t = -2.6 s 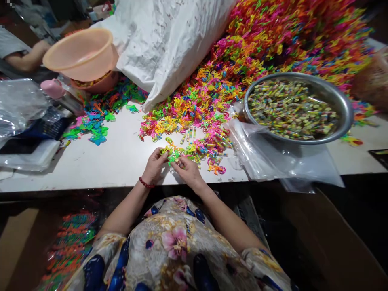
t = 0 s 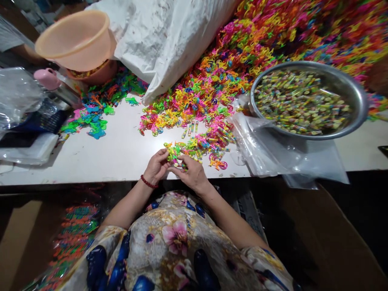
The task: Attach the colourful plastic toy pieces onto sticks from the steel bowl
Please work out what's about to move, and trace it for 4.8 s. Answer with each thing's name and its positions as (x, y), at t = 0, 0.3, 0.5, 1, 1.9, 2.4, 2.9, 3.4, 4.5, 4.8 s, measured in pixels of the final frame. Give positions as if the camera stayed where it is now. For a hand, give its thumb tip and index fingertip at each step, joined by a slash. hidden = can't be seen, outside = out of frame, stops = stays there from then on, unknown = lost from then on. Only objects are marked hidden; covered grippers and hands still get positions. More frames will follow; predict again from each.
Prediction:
yellow and green toy bicycle: hidden hidden hidden hidden (163, 149) (175, 154) (170, 155) (170, 159) (171, 161) (193, 140)
left hand: (171, 152)/(168, 151) (173, 155)/(172, 152) (174, 157)/(174, 154) (176, 158)/(177, 155) (167, 149)/(159, 149) (172, 155)/(172, 152) (172, 147)/(170, 151) (170, 148)/(168, 154) (172, 150)/(168, 158) (165, 135)/(161, 141)
right hand: (173, 166)/(175, 159) (181, 152)/(177, 152) (179, 156)/(178, 154) (181, 154)/(182, 152) (189, 138)/(192, 131) (177, 157)/(180, 161) (172, 162)/(169, 157) (176, 158)/(175, 158) (173, 165)/(170, 165) (196, 147)/(196, 140)

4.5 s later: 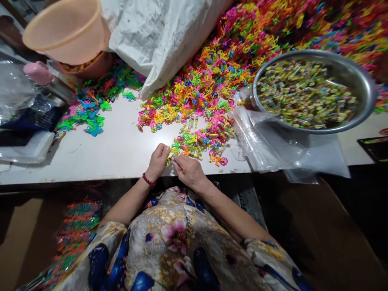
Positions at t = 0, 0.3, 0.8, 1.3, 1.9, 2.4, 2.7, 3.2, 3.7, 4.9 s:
yellow and green toy bicycle: (170, 158) (192, 136) hidden hidden hidden hidden hidden hidden hidden hidden
pink and green toy bicycle: hidden (152, 124) (149, 130) (169, 150) (171, 153) (171, 152) (171, 152) (172, 152) hidden hidden
left hand: (171, 147)/(167, 154) (163, 131)/(159, 137) (153, 130)/(151, 134) (167, 146)/(167, 147) (171, 147)/(171, 148) (167, 147)/(167, 149) (167, 148)/(168, 150) (167, 144)/(169, 149) (144, 127)/(143, 124) (144, 129)/(153, 138)
right hand: (172, 162)/(169, 162) (195, 143)/(196, 136) (189, 147)/(186, 154) (177, 151)/(176, 148) (176, 152)/(176, 153) (175, 154)/(175, 155) (175, 154)/(175, 157) (172, 158)/(171, 159) (198, 118)/(200, 118) (186, 110)/(187, 97)

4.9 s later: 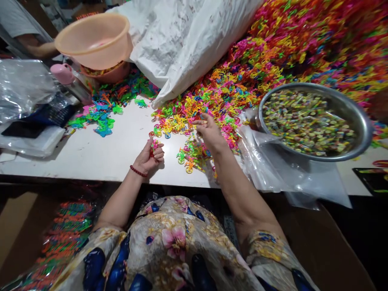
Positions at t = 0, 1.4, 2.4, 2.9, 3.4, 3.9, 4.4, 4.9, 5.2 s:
pink and orange toy bicycle: (155, 147) (154, 147) (152, 145) (167, 157) (171, 157) (168, 160) (174, 163) stops
handful of small candy sticks: (199, 122) (167, 148) (178, 143) (180, 156) (180, 159) (181, 161) (184, 168) (187, 170) (186, 172)
left hand: (153, 135)/(161, 144) (152, 149)/(151, 144) (153, 145)/(151, 145) (167, 155)/(167, 155) (165, 149)/(165, 154) (168, 150)/(165, 155) (174, 154)/(170, 159) stops
right hand: (195, 122)/(198, 110) (161, 150)/(162, 149) (173, 143)/(173, 134) (169, 155)/(169, 153) (169, 158)/(170, 155) (175, 161)/(173, 157) (175, 164)/(175, 167) (177, 165)/(175, 168) (176, 167)/(174, 171)

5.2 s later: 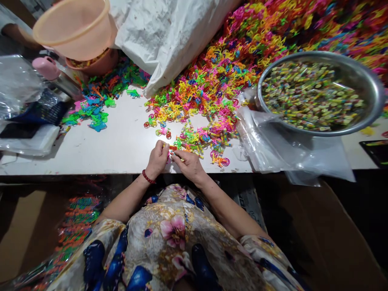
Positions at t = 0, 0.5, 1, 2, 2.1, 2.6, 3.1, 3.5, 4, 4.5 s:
green toy bicycle with red wheels: (163, 133) (163, 133) (166, 130) (174, 144) (173, 146) (175, 151) (178, 150) (178, 149) hidden hidden
left hand: (169, 145)/(167, 150) (173, 143)/(171, 150) (163, 132)/(163, 132) (173, 138)/(170, 140) (173, 137)/(170, 141) (172, 141)/(172, 146) (176, 143)/(175, 147) (174, 142)/(172, 149) (156, 128)/(156, 127) (153, 129)/(149, 127)
right hand: (172, 156)/(170, 160) (175, 158)/(172, 158) (222, 123)/(223, 114) (181, 150)/(177, 146) (179, 151)/(176, 146) (180, 149)/(181, 151) (181, 150)/(182, 154) (176, 154)/(176, 157) (218, 123)/(219, 122) (185, 126)/(186, 125)

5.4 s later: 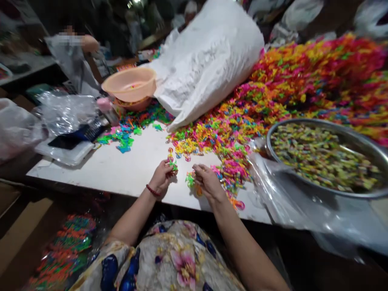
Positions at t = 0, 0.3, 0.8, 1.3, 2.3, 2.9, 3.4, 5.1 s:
green and orange toy bicycle: (172, 166) (182, 173) (186, 183) (195, 187) (183, 183) (190, 185) (190, 184) hidden
left hand: (176, 167)/(171, 163) (181, 172)/(178, 170) (187, 173)/(187, 172) (194, 189)/(199, 174) (182, 172)/(180, 176) (187, 178)/(184, 182) (184, 168)/(184, 175) (175, 159)/(173, 158)
right hand: (193, 167)/(196, 172) (195, 176)/(196, 178) (191, 180)/(191, 179) unknown

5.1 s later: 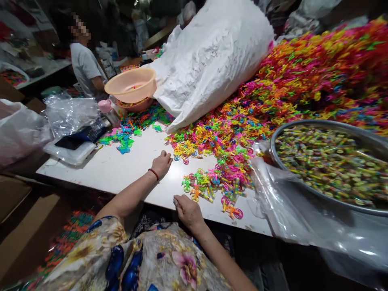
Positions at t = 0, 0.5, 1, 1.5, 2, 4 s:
yellow and blue toy bicycle: hidden hidden hidden (175, 159) (181, 171) (195, 189)
handful of small candy sticks: hidden hidden hidden (183, 202) hidden (206, 204)
left hand: (172, 159)/(170, 158) (161, 111)/(158, 110) (175, 136)/(167, 135) (179, 158)/(173, 156) (181, 171)/(180, 170) (197, 183)/(192, 187)

